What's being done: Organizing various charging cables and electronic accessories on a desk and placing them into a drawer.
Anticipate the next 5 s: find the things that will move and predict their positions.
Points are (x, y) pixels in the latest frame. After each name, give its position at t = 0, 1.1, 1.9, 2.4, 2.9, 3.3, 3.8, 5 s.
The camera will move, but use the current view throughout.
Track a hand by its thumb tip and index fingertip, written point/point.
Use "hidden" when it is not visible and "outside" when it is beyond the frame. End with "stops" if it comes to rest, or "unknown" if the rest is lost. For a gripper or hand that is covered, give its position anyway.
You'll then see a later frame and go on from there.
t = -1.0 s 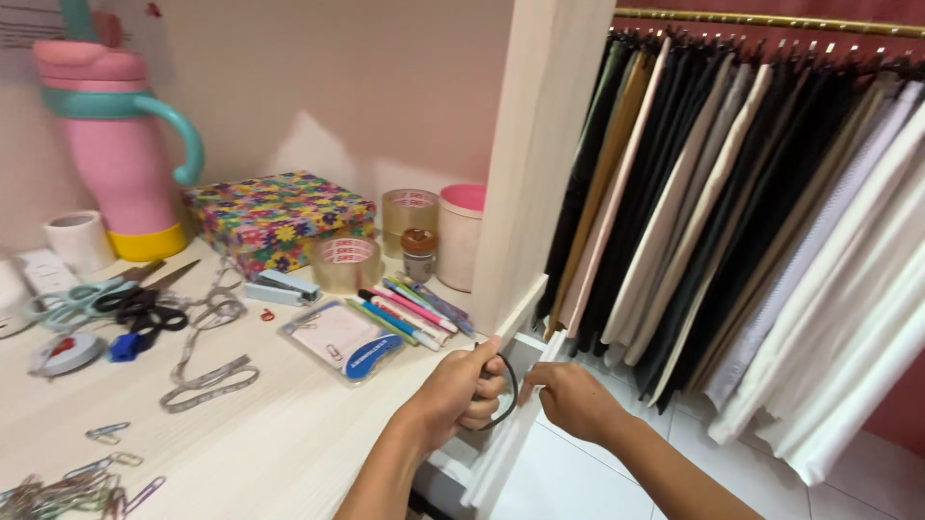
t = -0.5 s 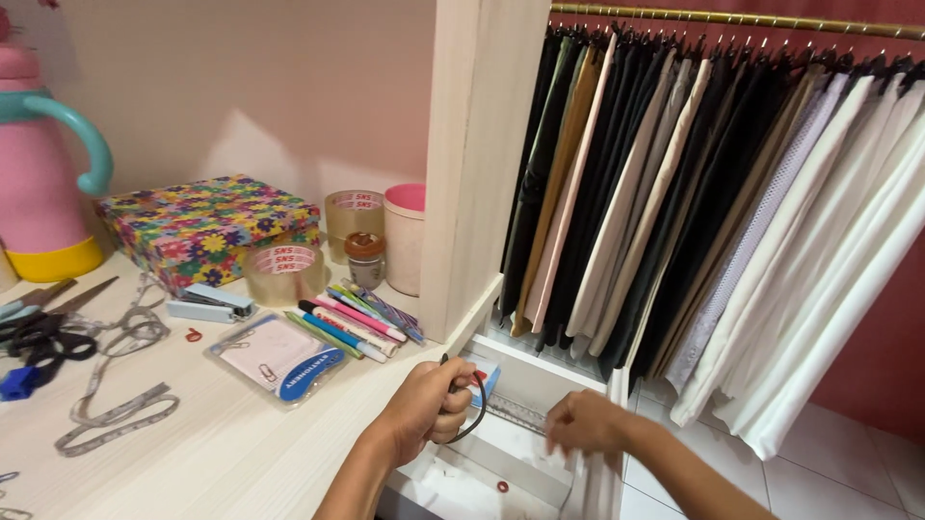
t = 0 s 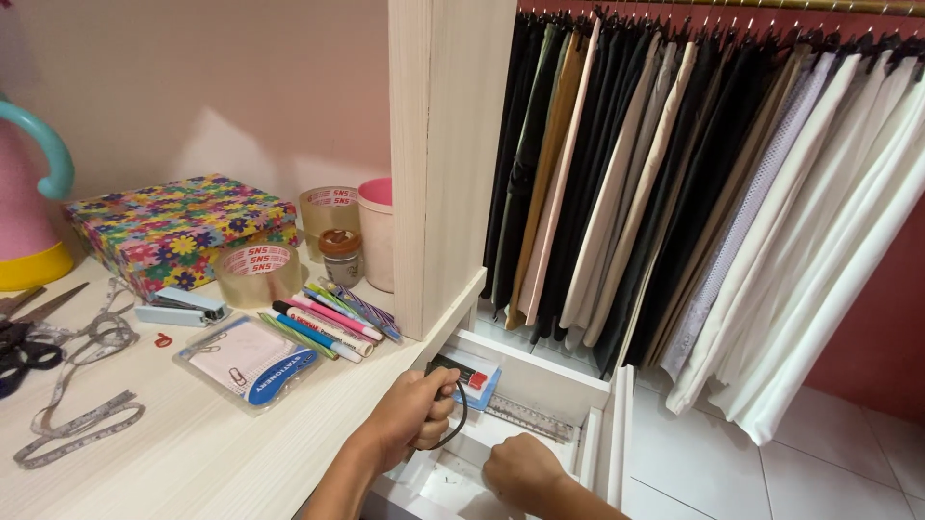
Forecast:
coiled black cable: (448, 406) (445, 369) (325, 356) (185, 313) (5, 323) outside hidden hidden
white drawer with stationery: (520, 433) (456, 417) (417, 493) (417, 493) hidden hidden hidden hidden
red rubber band: hidden hidden (375, 325) (273, 293) (116, 283) outside hidden hidden
left hand: (453, 372)/(438, 393) (431, 328)/(441, 354) (383, 338)/(384, 334) (254, 285)/(265, 296) (97, 297)/(112, 315) outside unknown
right hand: (504, 488)/(514, 489) (528, 339)/(522, 342) (396, 330)/(388, 331) (312, 287)/(317, 297) (203, 259)/(211, 264) outside unknown

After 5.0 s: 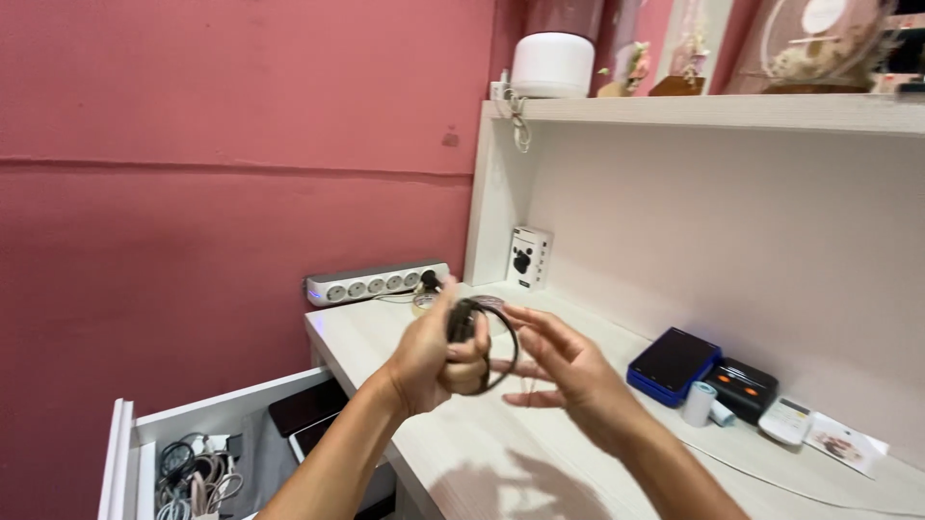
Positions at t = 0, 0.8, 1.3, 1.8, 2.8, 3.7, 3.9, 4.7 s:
coiled black cable: (481, 339) (487, 390) (496, 352) (443, 305) (376, 337) (187, 461) (192, 467) hidden
red rubber band: (486, 302) hidden hidden hidden (365, 329) hidden hidden hidden
left hand: (445, 275)/(474, 342) (506, 436)/(504, 360) (513, 377)/(514, 380) (473, 316)/(475, 314) (388, 345)/(393, 338) (184, 486)/(167, 448) (168, 502)/(174, 456) (194, 459)/(159, 430)
right hand: (530, 327)/(506, 308) (475, 363)/(478, 368) (473, 351)/(505, 319) (558, 282)/(563, 312) (388, 306)/(378, 295) (274, 500)/(271, 491) (271, 498)/(267, 503) (266, 505)/(266, 498)

